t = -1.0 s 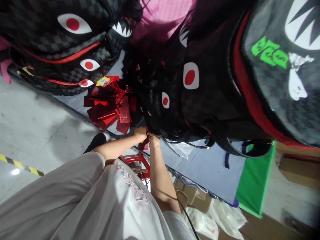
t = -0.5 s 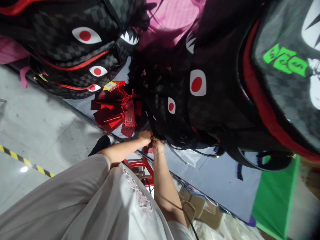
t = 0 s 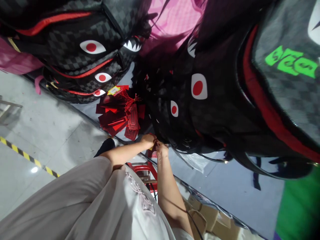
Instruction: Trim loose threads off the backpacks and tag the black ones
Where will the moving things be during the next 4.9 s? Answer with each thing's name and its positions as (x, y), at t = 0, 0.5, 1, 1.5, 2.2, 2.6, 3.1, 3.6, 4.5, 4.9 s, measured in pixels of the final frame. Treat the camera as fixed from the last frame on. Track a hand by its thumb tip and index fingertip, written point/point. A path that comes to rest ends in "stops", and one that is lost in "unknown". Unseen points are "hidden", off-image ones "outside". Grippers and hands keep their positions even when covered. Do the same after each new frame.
red hang tag with yellow label: (153, 151) (152, 152) (151, 152) (151, 151) (153, 137) (153, 141) (153, 141) (153, 141) hidden hidden
red hang tag with yellow label: hidden hidden hidden hidden hidden hidden (116, 100) (127, 99) (160, 143) (158, 141)
left hand: (156, 140)/(154, 141) (155, 139)/(154, 140) (154, 139)/(153, 140) (154, 139)/(153, 140) (126, 92)/(131, 93) (130, 93)/(127, 97) (135, 90)/(133, 93) (144, 80)/(153, 81) (161, 122)/(160, 121) (159, 128)/(158, 128)
right hand: (156, 138)/(159, 141) (156, 137)/(159, 141) (156, 136)/(159, 140) (157, 135)/(159, 141) (147, 134)/(148, 135) (133, 96)/(136, 97) (143, 99)/(142, 100) unknown

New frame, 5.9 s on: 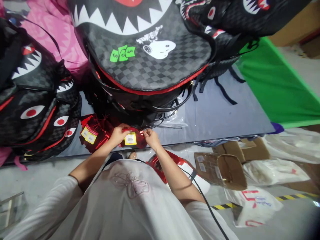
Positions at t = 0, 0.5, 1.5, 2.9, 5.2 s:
red hang tag with yellow label: (131, 138) (135, 140) (134, 141) (135, 141) (138, 140)
left hand: (130, 131)/(130, 128) (139, 137)/(142, 137) (139, 135)/(140, 135) (138, 135)/(138, 134) (135, 133)/(136, 131)
right hand: (145, 133)/(143, 135) (139, 132)/(142, 134) stops

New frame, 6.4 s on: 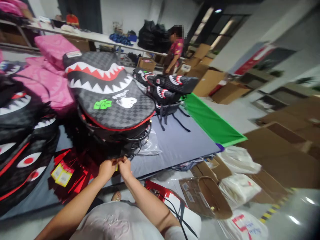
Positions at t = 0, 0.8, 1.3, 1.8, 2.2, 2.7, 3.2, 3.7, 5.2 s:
red hang tag with yellow label: (116, 167) (106, 161) (106, 161) (106, 161) (106, 161) (106, 161) (106, 161) (106, 161) hidden
red hang tag with yellow label: hidden hidden hidden (68, 158) (78, 171) (93, 164) (103, 169) (108, 165) (114, 166)
left hand: (115, 162)/(117, 161) (77, 157)/(79, 158) (73, 153)/(74, 156) (71, 148)/(72, 150) (96, 148)/(99, 146) (100, 150)/(103, 150) (107, 152)/(112, 150) (107, 153)/(111, 150) (118, 150)/(120, 152)
right hand: (122, 153)/(123, 151) (89, 162)/(86, 159) (86, 153)/(82, 153) (91, 155)/(90, 151) (117, 161)/(115, 159) (130, 151)/(129, 151) (133, 146)/(128, 150) (129, 148)/(127, 154) (131, 156)/(127, 151)

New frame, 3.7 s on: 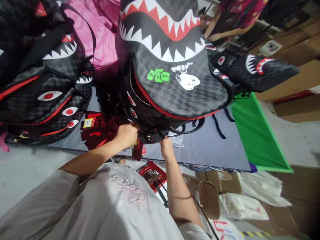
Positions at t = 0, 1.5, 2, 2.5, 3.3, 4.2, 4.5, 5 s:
red hang tag with yellow label: (134, 141) (141, 146) (133, 142) (133, 138) (134, 137) (137, 139) (139, 141) (137, 142)
left hand: (137, 130)/(140, 129) (146, 131)/(147, 133) (154, 131)/(147, 133) (142, 135)/(151, 128) (136, 130)/(140, 131) (145, 132)/(146, 132) (144, 134)/(146, 135) (140, 135)/(143, 136)
right hand: (161, 134)/(155, 139) (165, 144)/(161, 137) (158, 138)/(158, 139) (155, 133)/(151, 129) (149, 140)/(140, 134) (153, 136)/(148, 133) (149, 137)/(148, 137) (147, 138)/(144, 139)

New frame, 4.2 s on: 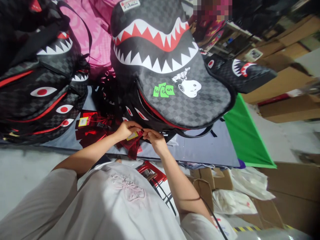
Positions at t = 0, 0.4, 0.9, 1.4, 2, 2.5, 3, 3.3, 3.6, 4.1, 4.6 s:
red hang tag with yellow label: (133, 135) (134, 137) (133, 138) (131, 142) (133, 142) (132, 145) (130, 148) (126, 150) (128, 149) (136, 142) (131, 140)
left hand: (141, 129)/(142, 128) (139, 131)/(141, 132) (136, 132)/(138, 134) (138, 134)/(137, 135) (138, 135)/(139, 133) (141, 136)/(139, 133) (142, 136)/(141, 133) (142, 135)/(141, 131) (141, 136)/(141, 134) (140, 135)/(140, 134) (103, 113)/(105, 112)
right hand: (148, 132)/(144, 130) (144, 133)/(143, 134) (143, 134)/(140, 136) (140, 135)/(139, 137) (140, 133)/(139, 134) (141, 132)/(143, 132) (142, 132)/(145, 132) (142, 131)/(145, 131) (142, 132)/(144, 131) (143, 132)/(143, 132) (143, 138)/(141, 133)

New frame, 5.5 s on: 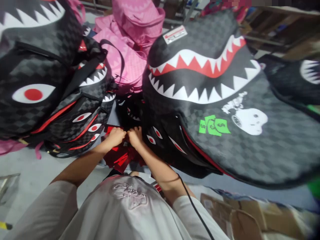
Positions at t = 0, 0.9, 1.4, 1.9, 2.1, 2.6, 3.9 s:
red hang tag with yellow label: (119, 143) (183, 190) (209, 212) outside outside outside (234, 228)
black checkered shark backpack with Snoopy print: (218, 101) (221, 104) (234, 107) (275, 124) stops
left hand: (124, 136)/(124, 138) (174, 165)/(175, 162) (201, 176)/(204, 174) (220, 213)/(220, 183) (211, 180)/(198, 167) (214, 195)/(227, 201) (203, 187)/(200, 187)
right hand: (128, 134)/(127, 136) (208, 177)/(214, 173) (226, 189)/(220, 180) (283, 210)/(271, 200) (279, 210)/(280, 208) (235, 204)/(231, 205) (217, 195)/(212, 197)

